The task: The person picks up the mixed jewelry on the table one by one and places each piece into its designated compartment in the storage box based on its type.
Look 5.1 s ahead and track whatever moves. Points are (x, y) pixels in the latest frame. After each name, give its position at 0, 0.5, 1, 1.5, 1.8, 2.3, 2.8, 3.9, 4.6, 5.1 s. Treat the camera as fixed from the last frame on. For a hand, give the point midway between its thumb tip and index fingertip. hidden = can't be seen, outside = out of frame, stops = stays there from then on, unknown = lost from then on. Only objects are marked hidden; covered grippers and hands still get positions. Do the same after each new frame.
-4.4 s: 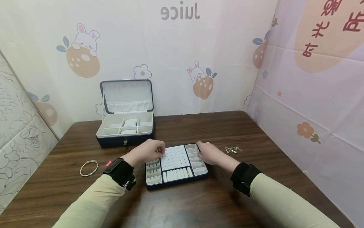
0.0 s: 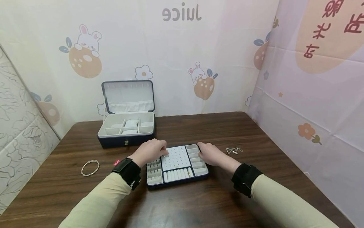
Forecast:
left hand: (171, 155) (171, 156) (171, 156) (171, 155) (170, 155) (169, 154) (164, 154) (152, 157) stops

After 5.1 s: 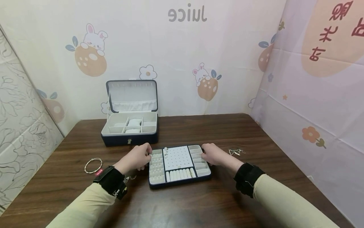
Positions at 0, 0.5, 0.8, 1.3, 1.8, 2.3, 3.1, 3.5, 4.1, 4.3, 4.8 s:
navy jewelry tray with white compartments: (180, 165) (179, 163) (179, 161) (182, 152) (193, 140) (203, 136) (212, 134) stops
left hand: (155, 157) (155, 155) (156, 152) (158, 144) (137, 129) (112, 125) (107, 131) (108, 133) (107, 135) (108, 135) (111, 135)
right hand: (208, 154) (208, 154) (209, 153) (213, 146) (224, 139) (235, 138) (243, 138) (244, 138) (244, 139) stops

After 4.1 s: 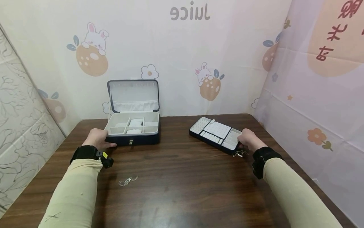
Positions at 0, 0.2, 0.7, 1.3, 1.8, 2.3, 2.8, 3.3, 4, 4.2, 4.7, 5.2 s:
navy jewelry box with hinged lid: (133, 120) (133, 120) (135, 120) (136, 121) (143, 122) (152, 124) (159, 124) (168, 125) (173, 126) (174, 128) (175, 132) (176, 135)
left hand: (109, 135) (110, 135) (113, 136) (114, 136) (121, 137) (129, 139) (136, 139) (144, 139) (148, 141) (149, 143) (152, 149) (155, 155)
right hand: (248, 140) (247, 141) (246, 142) (245, 142) (245, 142) (245, 143) (242, 130) (212, 130) (205, 136) (205, 139) (207, 144) (208, 146)

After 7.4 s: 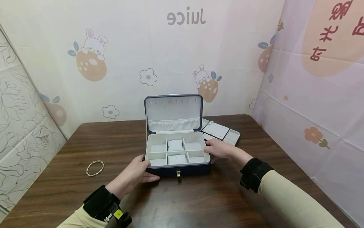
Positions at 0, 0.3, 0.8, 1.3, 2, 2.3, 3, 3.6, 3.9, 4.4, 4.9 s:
silver bangle: (95, 168) (95, 168) (95, 168) (95, 168) (95, 168) (95, 168) (106, 155) (121, 146) (127, 141) (138, 136) (148, 134)
left hand: (156, 162) (150, 159) (120, 146) (99, 155) (93, 163) (92, 162) (104, 150) (119, 138) (125, 134) (137, 129) (147, 125)

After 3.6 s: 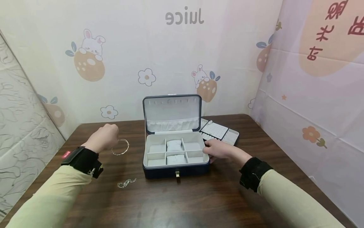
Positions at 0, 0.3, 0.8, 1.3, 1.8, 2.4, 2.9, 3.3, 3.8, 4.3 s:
silver bangle: (119, 147) (125, 143) (137, 137) (146, 135) (152, 136) (154, 140) (154, 143) (155, 145) stops
left hand: (117, 139) (123, 135) (135, 129) (146, 126) (153, 125) (158, 128) (158, 131) (159, 133) (160, 135) (161, 135)
right hand: (208, 152) (208, 152) (207, 152) (207, 145) (214, 142) (234, 147) (244, 151) (246, 155) (246, 155) unknown

